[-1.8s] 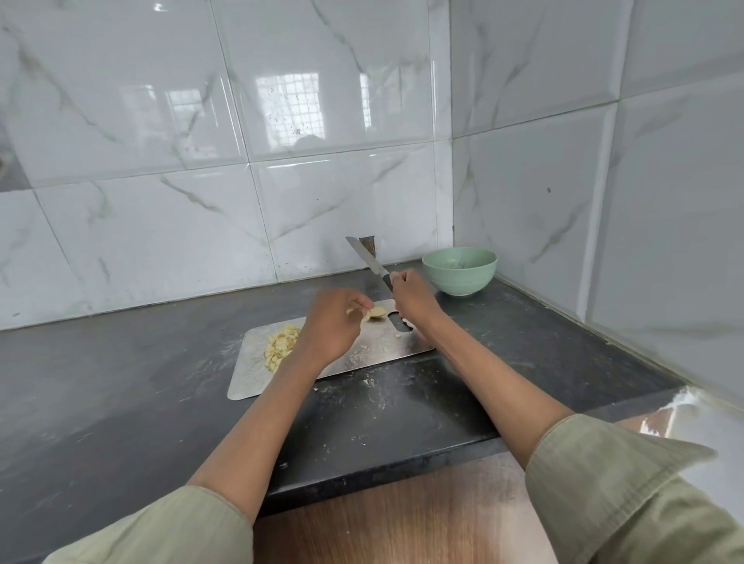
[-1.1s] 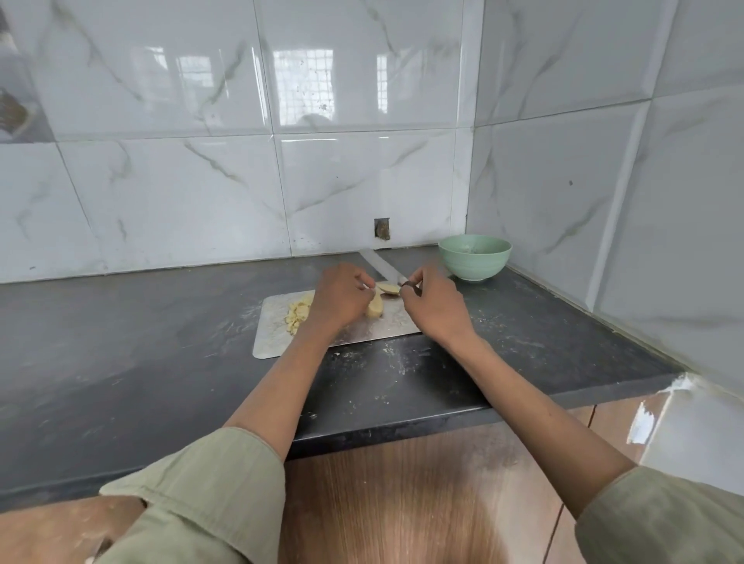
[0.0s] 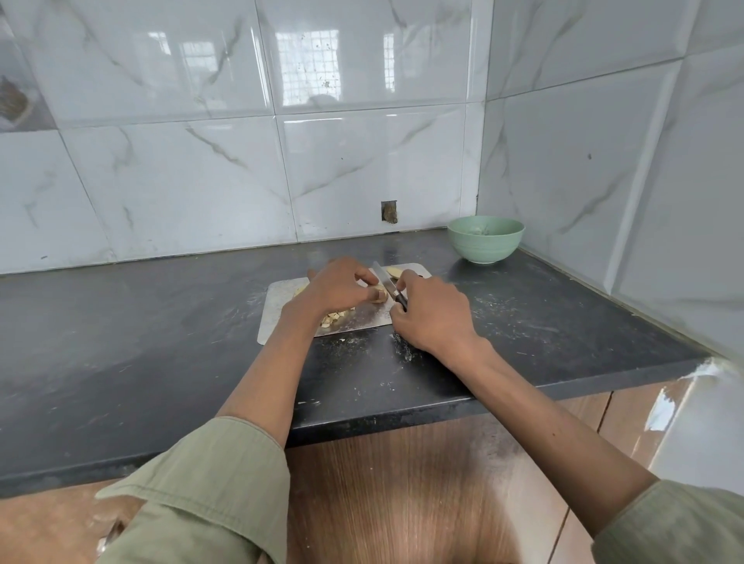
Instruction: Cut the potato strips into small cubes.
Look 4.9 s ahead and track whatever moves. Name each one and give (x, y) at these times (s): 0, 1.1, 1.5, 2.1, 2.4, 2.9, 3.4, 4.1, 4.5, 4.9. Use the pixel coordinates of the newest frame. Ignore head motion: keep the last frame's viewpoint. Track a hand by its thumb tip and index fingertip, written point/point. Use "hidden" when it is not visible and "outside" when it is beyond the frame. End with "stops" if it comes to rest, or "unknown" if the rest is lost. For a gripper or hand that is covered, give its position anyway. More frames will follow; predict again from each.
right hand: (399, 299)/(403, 288) (397, 311)/(393, 300) (397, 303)/(394, 291) stops

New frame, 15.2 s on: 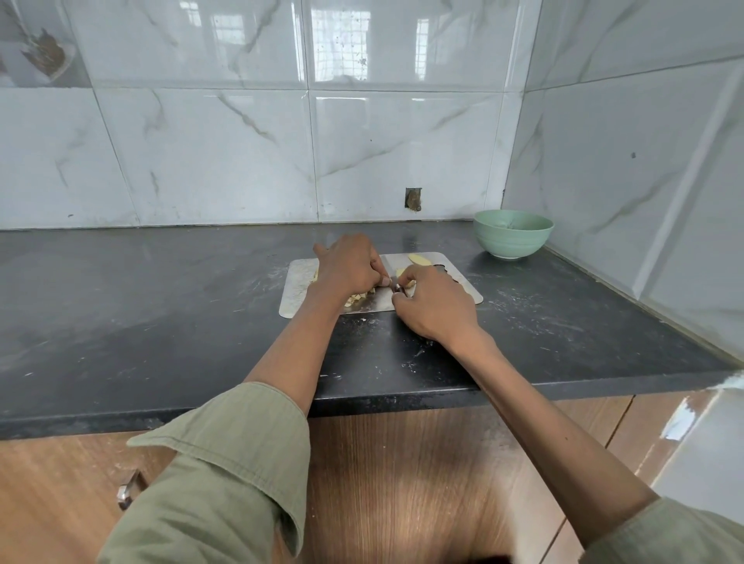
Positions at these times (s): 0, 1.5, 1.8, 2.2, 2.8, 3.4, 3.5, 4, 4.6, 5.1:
knife with black handle: (395, 285) (407, 276) (407, 269) (409, 268) (418, 256) (415, 228) (408, 234) (406, 235) (402, 235) (398, 236)
potato piece cut into strips: (389, 283) (396, 279) (400, 278) (400, 278) (400, 278) (404, 278) stops
left hand: (385, 281)/(384, 279) (385, 278)/(388, 278) (403, 264)/(395, 262) (402, 268)/(396, 259) (396, 270)/(397, 264) (386, 283)/(399, 272) (386, 285)/(402, 272) (401, 286)/(406, 271) stops
right hand: (401, 293)/(397, 284) (413, 287)/(412, 274) (411, 283)/(410, 273) (413, 282)/(411, 272) (421, 268)/(421, 258) (424, 238)/(426, 252) (421, 245)/(422, 256) (419, 245)/(418, 257) (417, 247)/(414, 257) (412, 248)/(411, 259)

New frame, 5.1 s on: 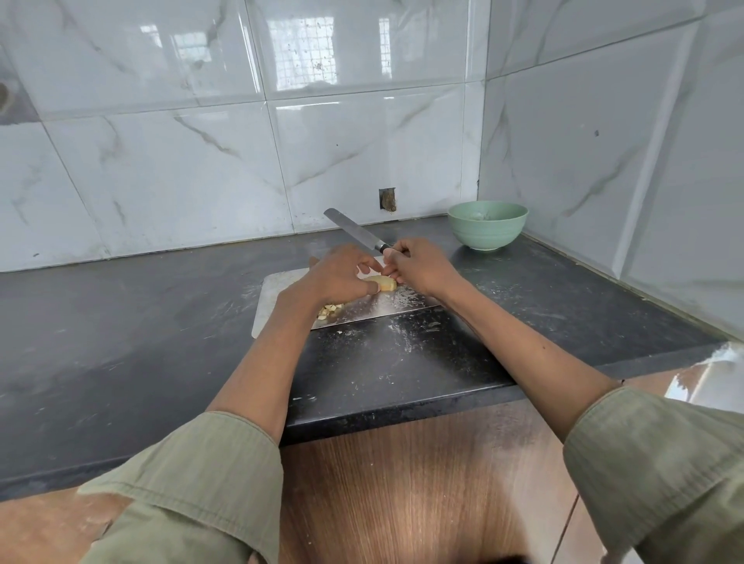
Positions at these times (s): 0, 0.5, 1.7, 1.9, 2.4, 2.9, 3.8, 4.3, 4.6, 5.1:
knife with black handle: (370, 241) (383, 242) (388, 279) (391, 278) (389, 279) (390, 282) (388, 283) (385, 280) stops
left hand: (380, 286)/(381, 270) (380, 279)/(371, 277) stops
right hand: (385, 251)/(385, 263) (403, 249)/(407, 264) (397, 286)/(400, 276) (399, 285)/(402, 276) (398, 286)/(401, 279) (401, 293)/(401, 281) (398, 291)/(398, 282) (393, 288)/(397, 279) (394, 288)/(398, 279) (392, 289)/(392, 280)

